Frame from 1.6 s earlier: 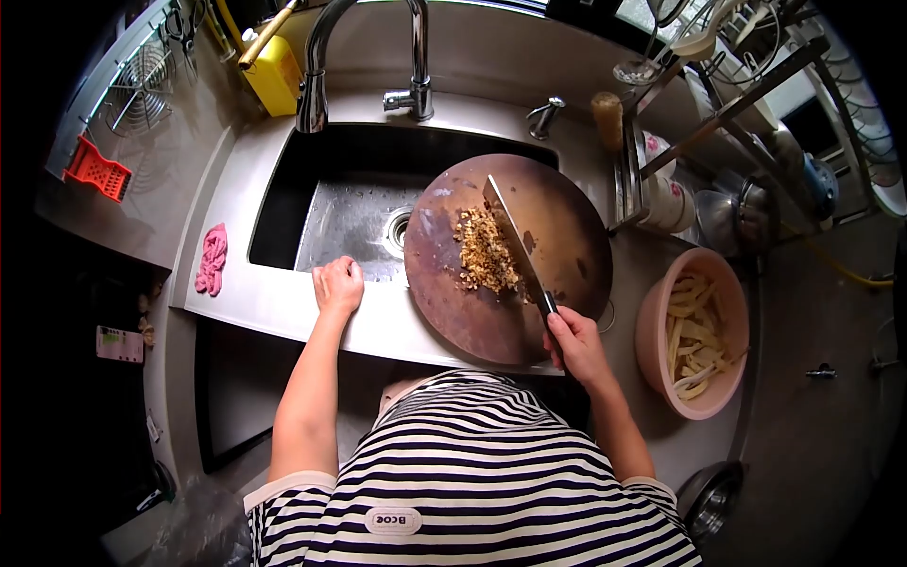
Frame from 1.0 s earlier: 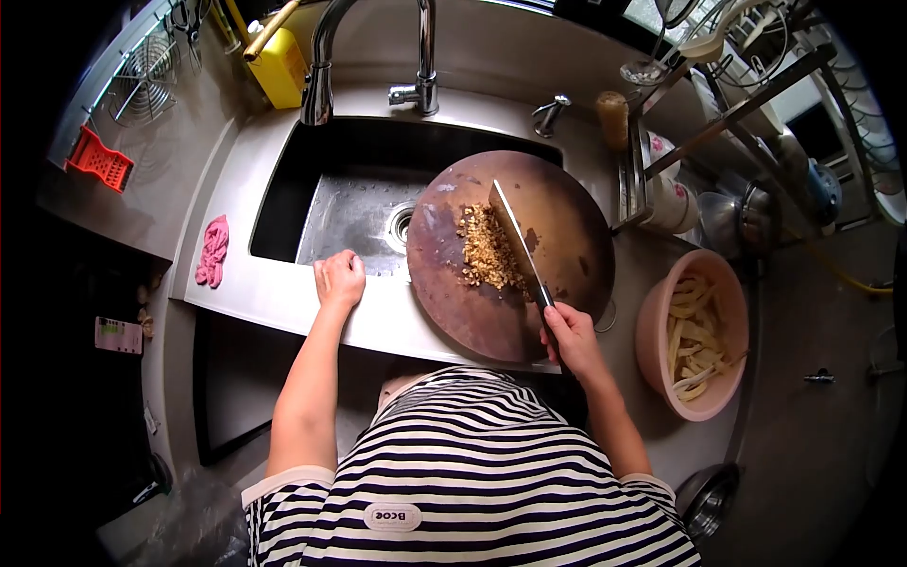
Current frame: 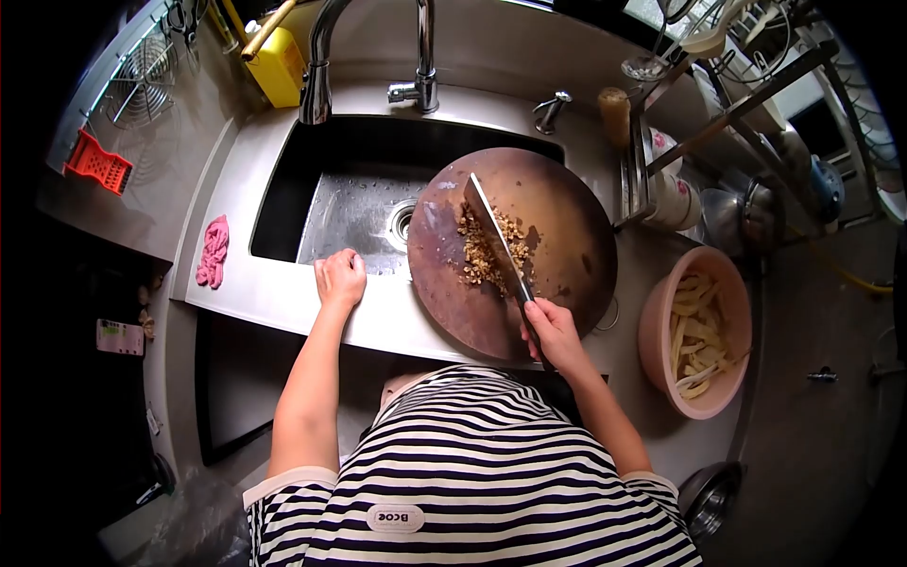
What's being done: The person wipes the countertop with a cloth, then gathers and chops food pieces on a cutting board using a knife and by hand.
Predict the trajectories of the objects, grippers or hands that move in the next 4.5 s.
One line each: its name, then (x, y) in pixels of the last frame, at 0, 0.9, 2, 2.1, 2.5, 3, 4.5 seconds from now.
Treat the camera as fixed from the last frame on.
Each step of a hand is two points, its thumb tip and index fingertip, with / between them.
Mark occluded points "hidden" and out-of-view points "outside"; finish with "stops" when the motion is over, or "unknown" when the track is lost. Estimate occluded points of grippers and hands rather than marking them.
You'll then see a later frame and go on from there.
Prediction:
cleaver with black handle: (507, 255) (511, 257) (511, 250) (500, 254) (498, 262) (512, 250) (526, 251)
left hand: (356, 257)/(354, 261) (357, 256)/(354, 261) (357, 255)/(349, 269) (358, 254)/(350, 268) (357, 256)/(353, 263) (357, 257)/(354, 261) (671, 528)/(668, 516)

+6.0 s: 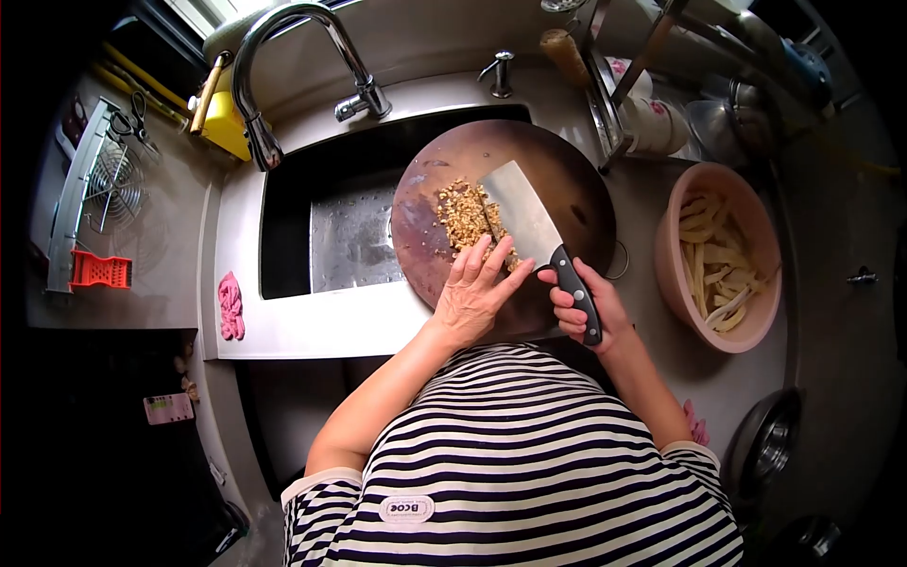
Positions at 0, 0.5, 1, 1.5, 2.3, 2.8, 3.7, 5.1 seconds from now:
cleaver with black handle: (536, 235) (542, 249) (555, 256) (552, 240) (531, 223) (516, 194) (529, 196) (556, 296)
pile of chopped brown food pieces: (471, 220) (472, 214) (482, 225) (474, 224) (456, 229) (456, 229) (466, 206) (498, 221)
left hand: (494, 290)/(528, 262) (466, 258)/(506, 229) (454, 237)/(476, 200) (464, 243)/(465, 232) (409, 163)/(488, 171) (430, 174)/(499, 190) (499, 244)/(509, 214) (513, 264)/(495, 251)
right hand: (577, 259)/(543, 275) (588, 272)/(554, 291) (606, 287)/(571, 305) (609, 278)/(570, 293) (593, 263)/(555, 280) (566, 223)/(530, 235) (568, 235)/(534, 250) (599, 336)/(605, 309)

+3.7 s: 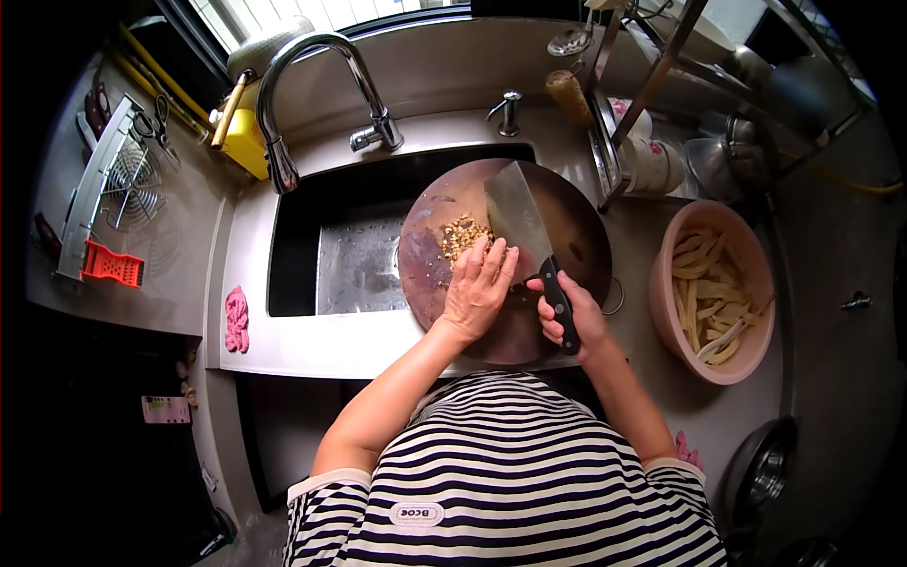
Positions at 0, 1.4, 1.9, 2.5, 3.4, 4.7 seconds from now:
cleaver with black handle: (529, 234) (550, 329) (527, 336) (517, 340) (575, 296) (557, 293)
pile of chopped brown food pieces: (469, 244) (490, 256) (494, 256) (493, 262) (491, 258) (484, 262)
left hand: (499, 279)/(510, 251) (512, 298)/(495, 285) (516, 278)/(508, 274) (485, 252)/(486, 246) (481, 271)/(484, 266) (469, 272)/(486, 243)
right hand: (564, 272)/(532, 286) (590, 367)/(596, 342) (567, 368)/(579, 349) (575, 377)/(579, 351) (612, 352)/(609, 350) (606, 327)/(583, 344)

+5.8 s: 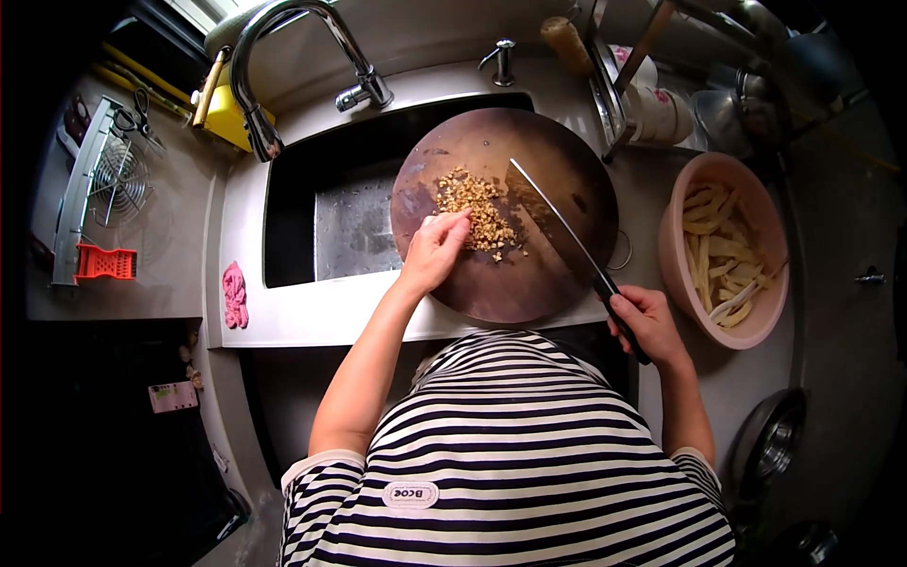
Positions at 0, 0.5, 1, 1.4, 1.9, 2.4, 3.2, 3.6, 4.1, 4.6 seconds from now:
cleaver with black handle: (574, 244) (521, 249) (522, 247) (522, 242) (522, 243) (553, 245) (486, 242) (517, 272) (459, 265) (572, 250)
left hand: (462, 223)/(468, 212) (410, 209)/(486, 206) (408, 217)/(484, 219) (375, 216)/(461, 201) (423, 218)/(489, 214) (421, 231)/(438, 237) (358, 261)/(346, 256) stops
right hand: (613, 296)/(603, 309) (563, 312)/(571, 283) (568, 313)/(574, 282) (569, 310)/(576, 280) (569, 317)/(579, 287) (586, 313)/(596, 283) (531, 294)/(523, 294) (565, 312)/(555, 304) (501, 300)/(495, 302) (590, 312)/(586, 302)

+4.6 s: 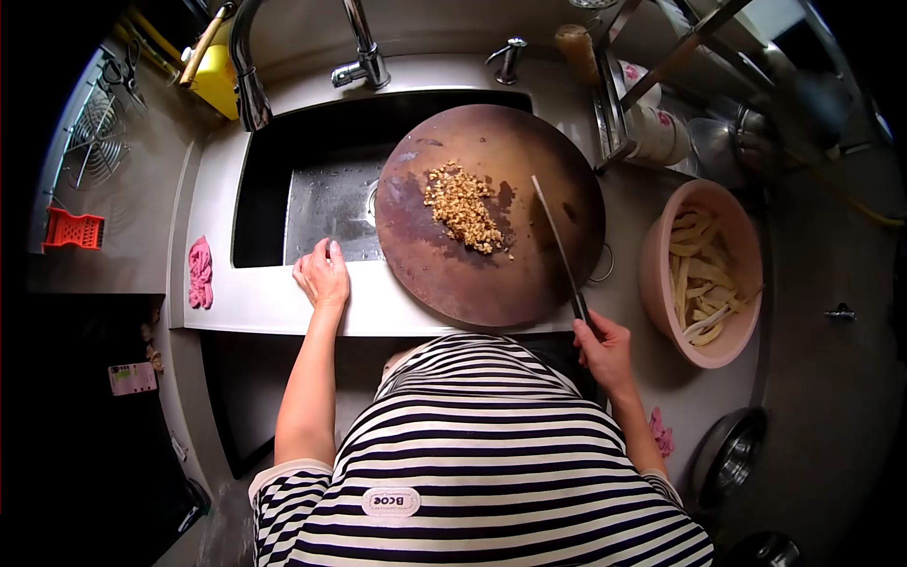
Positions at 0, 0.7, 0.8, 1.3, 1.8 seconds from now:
cleaver with black handle: (561, 259) (509, 175) (499, 163) (513, 211) (495, 232)
right hand: (574, 323)/(570, 312) (546, 213)/(560, 208) (536, 196)/(553, 191) (549, 235)/(558, 223) (530, 286)/(538, 276)

